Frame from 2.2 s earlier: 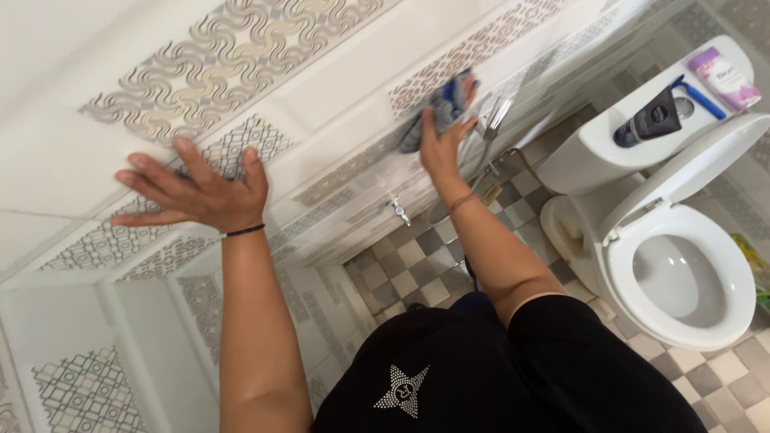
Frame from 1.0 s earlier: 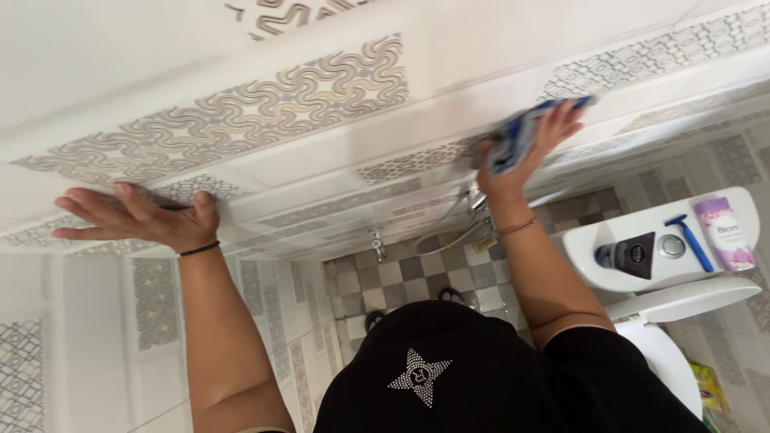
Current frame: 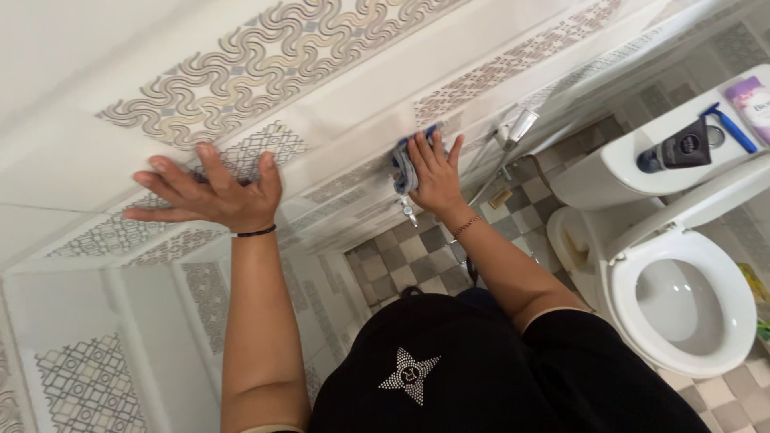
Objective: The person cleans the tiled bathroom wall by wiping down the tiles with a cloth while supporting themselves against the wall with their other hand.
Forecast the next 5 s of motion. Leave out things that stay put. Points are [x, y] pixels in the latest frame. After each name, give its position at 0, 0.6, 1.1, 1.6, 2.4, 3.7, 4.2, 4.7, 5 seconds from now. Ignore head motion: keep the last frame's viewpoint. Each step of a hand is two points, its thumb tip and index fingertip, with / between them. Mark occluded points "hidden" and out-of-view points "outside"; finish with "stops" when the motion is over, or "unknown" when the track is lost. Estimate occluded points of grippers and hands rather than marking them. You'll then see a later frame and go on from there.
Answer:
blue and grey cloth: [409, 161] [531, 97] [449, 141] [410, 202] [248, 207] [451, 140] [295, 176] [422, 167] [295, 245]
left hand: [264, 160]/[206, 145] [275, 166]/[222, 151] [374, 192]/[324, 189] [421, 209]/[388, 195] [276, 187]/[205, 228] [462, 142]/[444, 121] [322, 180]/[272, 185] [428, 185]/[398, 166] [315, 229]/[289, 252]
right hand: [404, 175]/[414, 138] [522, 97]/[539, 79] [443, 160]/[445, 118] [479, 211]/[439, 168] [519, 78]/[582, 7] [518, 88]/[579, 28] [531, 82]/[589, 23] [542, 103]/[605, 57] [547, 102]/[605, 48]

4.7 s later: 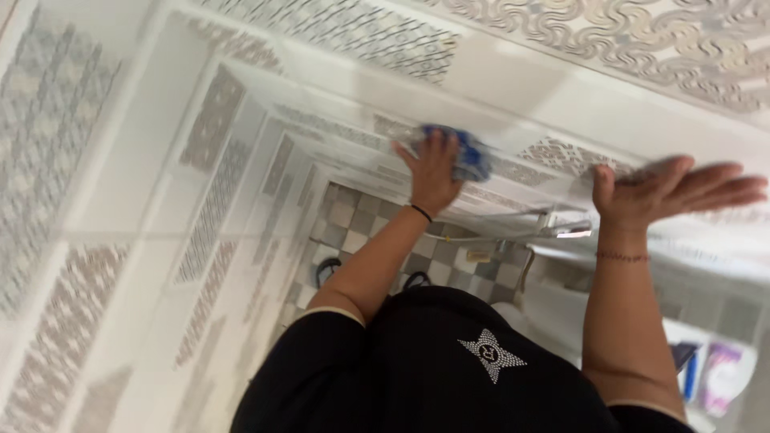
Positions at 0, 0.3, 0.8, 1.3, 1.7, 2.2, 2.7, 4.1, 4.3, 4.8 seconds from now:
blue and grey cloth: [458, 153] [309, 121] [408, 243] [407, 300] [428, 265] outside outside outside outside outside
left hand: [451, 170]/[442, 136] [335, 124]/[299, 123] [412, 258]/[411, 227] [395, 212]/[390, 196] [354, 71]/[368, 28] outside outside [388, 11]/outside stops
right hand: [602, 169]/[685, 165] [601, 176]/[683, 165] [424, 242]/[403, 230] [405, 275]/[401, 296] [426, 257]/[421, 264] outside outside outside outside outside

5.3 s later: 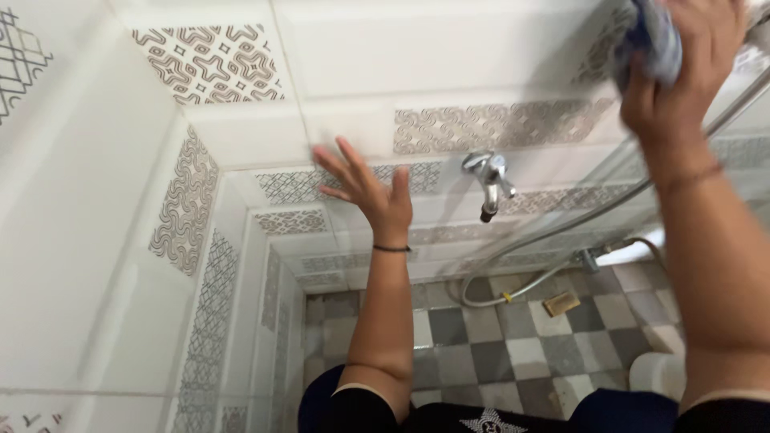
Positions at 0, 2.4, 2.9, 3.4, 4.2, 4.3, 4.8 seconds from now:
blue and grey cloth: [650, 46] [486, 65] [490, 53] [349, 96] [448, 95] [373, 124] [587, 231]
left hand: [410, 170]/[348, 136] [524, 54]/[537, 21] [515, 57]/[535, 20] [362, 54]/[352, 73] [459, 106]/[485, 73] [399, 119]/[387, 92] [576, 265]/[581, 189]
right hand: [625, 64]/[641, 20] [616, 253]/[608, 220] [633, 257]/[618, 221] [632, 254]/[616, 221] [626, 251]/[611, 224] [627, 251]/[613, 224] [576, 278]/[570, 198]

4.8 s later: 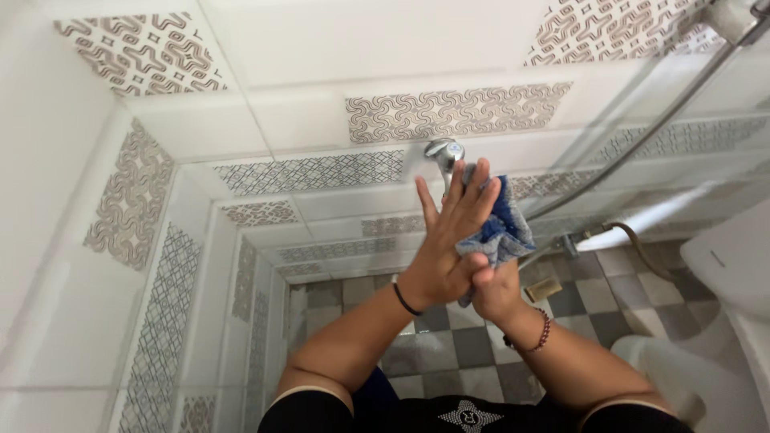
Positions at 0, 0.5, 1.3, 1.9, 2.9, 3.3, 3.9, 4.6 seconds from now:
blue and grey cloth: [497, 225] [509, 55] [303, 95] [288, 47] [327, 96] [390, 88] [539, 114] [488, 159]
left hand: [480, 260]/[492, 183] [311, 139]/[231, 102] [240, 144]/[180, 122] [264, 145]/[183, 123] [267, 139]/[216, 103] [271, 140]/[221, 103] [340, 165]/[273, 106] [331, 149]/[272, 111]
right hand: [484, 273]/[489, 191] [527, 65]/[530, 31] [310, 122]/[263, 110] [312, 92]/[277, 45] [339, 123]/[297, 109] [396, 118]/[363, 86] [513, 133]/[557, 99] [480, 177]/[484, 148]

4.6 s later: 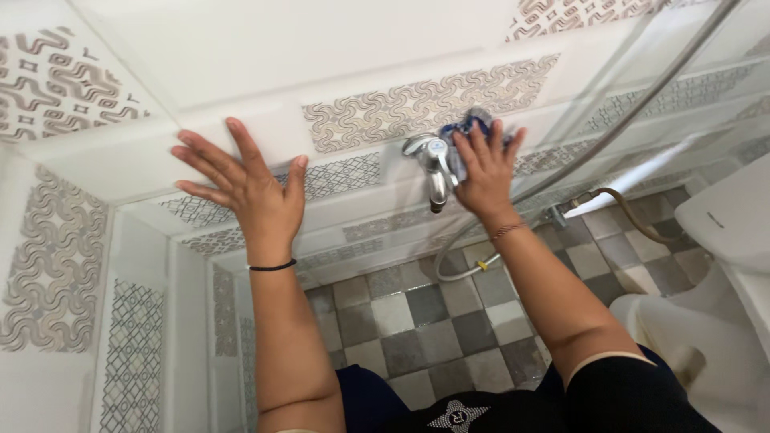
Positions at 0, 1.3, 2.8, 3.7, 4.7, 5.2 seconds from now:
blue and grey cloth: [472, 138] [322, 179] [435, 98] [484, 28] [525, 98] [492, 94]
left hand: [305, 158]/[232, 128] [215, 193]/[141, 157] [285, 182]/[227, 146] [283, 178]/[224, 154] [281, 183]/[227, 165] [277, 184]/[222, 169]
right hand: [465, 158]/[466, 129] [324, 201]/[310, 162] [413, 112]/[408, 79] [449, 49]/[443, 2] [492, 122]/[544, 80] [487, 111]/[501, 69]

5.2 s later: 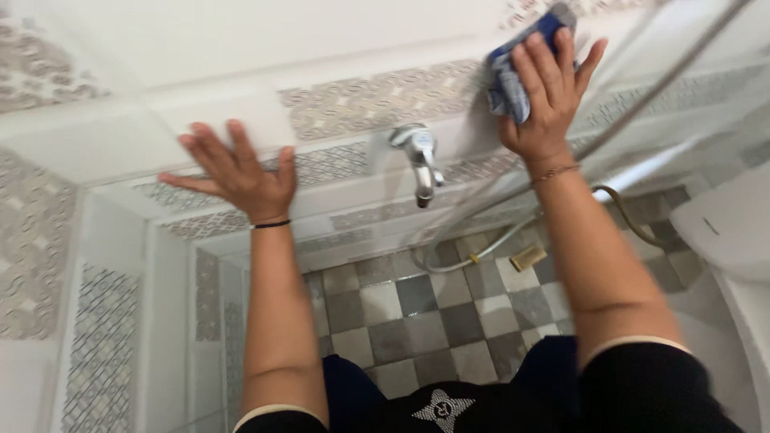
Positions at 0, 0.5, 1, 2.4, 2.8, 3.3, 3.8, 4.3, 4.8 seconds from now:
blue and grey cloth: [520, 66] [275, 87] [297, 118] [516, 10] [531, 80] [537, 82] [542, 194] [585, 153] [566, 64]
left hand: [287, 146]/[231, 124] [277, 167]/[230, 131] [245, 213]/[177, 187] [304, 182]/[241, 135] [295, 181]/[235, 133] [279, 181]/[220, 135] [528, 284]/[524, 217] [546, 157]/[593, 131] [534, 92]/[568, 67]
right hand: [512, 84]/[532, 39] [300, 109]/[238, 89] [327, 137]/[287, 98] [498, 8]/outside [514, 95]/[552, 56] [523, 94]/[562, 54] [555, 213]/[557, 171] [683, 290]/[623, 171] [653, 255]/[622, 173]

